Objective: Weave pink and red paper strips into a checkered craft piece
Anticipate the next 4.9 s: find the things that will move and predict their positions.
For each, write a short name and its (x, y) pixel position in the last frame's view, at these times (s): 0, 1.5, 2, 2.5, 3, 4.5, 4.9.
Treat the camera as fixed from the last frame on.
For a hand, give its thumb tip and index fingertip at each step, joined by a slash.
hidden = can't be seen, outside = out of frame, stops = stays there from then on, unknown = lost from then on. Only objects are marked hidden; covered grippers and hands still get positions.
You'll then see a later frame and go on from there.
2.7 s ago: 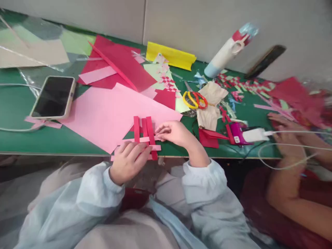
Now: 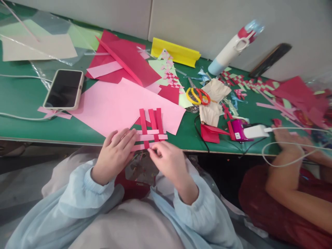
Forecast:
pink and red woven paper strips: (149, 133) (151, 133) (149, 133) (149, 134) (149, 133) (139, 124) (138, 129)
left hand: (134, 149)/(141, 134) (132, 150)/(141, 139) (131, 151)/(140, 139) (138, 152)/(143, 136) (144, 148)/(148, 138) (134, 112)/(133, 122) (144, 131)/(141, 133)
right hand: (152, 147)/(153, 150) (155, 150)/(153, 148) (153, 152)/(151, 149) (160, 145)/(158, 140) (165, 137)/(160, 132) (147, 117)/(147, 113) (144, 124)/(153, 130)

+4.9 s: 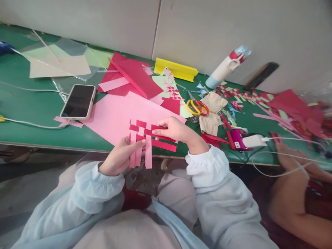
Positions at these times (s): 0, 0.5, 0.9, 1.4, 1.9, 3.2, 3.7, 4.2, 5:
pink and red woven paper strips: (145, 137) (146, 145) (145, 144) (144, 146) (141, 144) (136, 156) (135, 154) stops
left hand: (150, 139)/(147, 141) (152, 151)/(151, 152) (152, 150)/(151, 150) (150, 152)/(149, 154) (147, 150)/(147, 153) (142, 165)/(143, 167) (139, 162)/(142, 165) (136, 160)/(140, 162) (137, 160)/(141, 157)
right hand: (150, 133)/(158, 139) (155, 134)/(158, 142) (155, 146)/(166, 146) (155, 137)/(162, 143) (166, 126)/(169, 117) (150, 152)/(156, 157) (147, 153)/(154, 158) (151, 142)/(154, 145) (140, 145)/(141, 146)

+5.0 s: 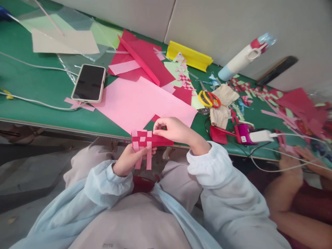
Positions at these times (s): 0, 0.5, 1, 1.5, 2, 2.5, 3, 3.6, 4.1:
pink and red woven paper strips: (146, 142) (149, 147) (150, 149) (152, 152) (152, 151) (153, 150) (152, 147) stops
left hand: (151, 146)/(153, 144) (153, 140)/(152, 143) (148, 138)/(149, 139) (149, 138)/(145, 142) (147, 136)/(149, 141) (159, 156)/(159, 148) (159, 153)/(155, 145) (158, 152)/(153, 148) (157, 151)/(153, 145)
right hand: (154, 132)/(154, 133) (152, 137)/(155, 134) (153, 138)/(154, 140) (154, 142)/(155, 143) (155, 140)/(156, 141) (155, 137)/(155, 139) (160, 133)/(159, 136) (160, 142)/(167, 141) (160, 139)/(169, 138)

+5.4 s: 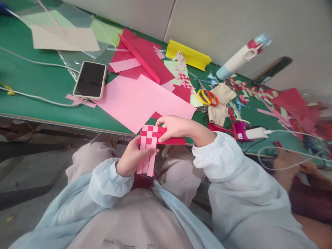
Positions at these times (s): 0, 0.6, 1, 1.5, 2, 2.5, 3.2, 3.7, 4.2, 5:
left hand: (160, 148)/(153, 139) (157, 142)/(157, 143) (159, 145)/(162, 148) (157, 144)/(161, 148) (155, 145)/(159, 150) stops
right hand: (161, 141)/(157, 131) (161, 138)/(157, 129) (161, 143)/(168, 137) (160, 140)/(167, 134) (158, 143)/(168, 137) (158, 139)/(164, 138) (156, 133)/(157, 132) (156, 131)/(159, 135) (159, 130)/(161, 134) (163, 130)/(161, 127)

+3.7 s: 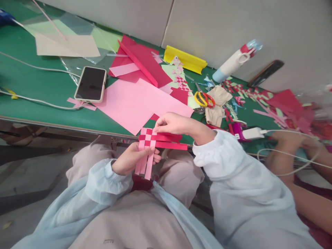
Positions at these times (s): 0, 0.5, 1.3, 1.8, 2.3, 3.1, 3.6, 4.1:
right hand: (154, 132)/(158, 136) (158, 131)/(159, 135) (161, 131)/(160, 128) (160, 132)/(162, 130) (161, 131)/(163, 131) (160, 128)/(157, 129) stops

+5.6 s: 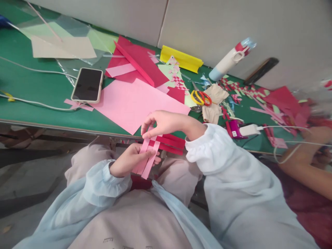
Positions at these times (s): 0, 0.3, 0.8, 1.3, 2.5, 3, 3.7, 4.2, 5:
pink and red woven paper strips: (154, 145) (153, 145) (152, 145) (143, 135) (145, 139) (150, 143) (147, 139) (146, 136) (144, 143)
left hand: (157, 151)/(159, 155) (157, 151)/(160, 155) (157, 147)/(159, 151) (143, 138)/(146, 142) (145, 141)/(148, 146) (153, 147)/(155, 152) (151, 143)/(152, 145) (147, 139)/(150, 143) (148, 145)/(151, 148)
right hand: (146, 138)/(145, 137) (149, 134)/(148, 137) (148, 133)/(142, 132) (176, 127)/(177, 126) (177, 127)/(178, 127) (153, 140)/(159, 138) (151, 135)/(158, 136) (156, 124)/(156, 118) (155, 144)/(153, 144)

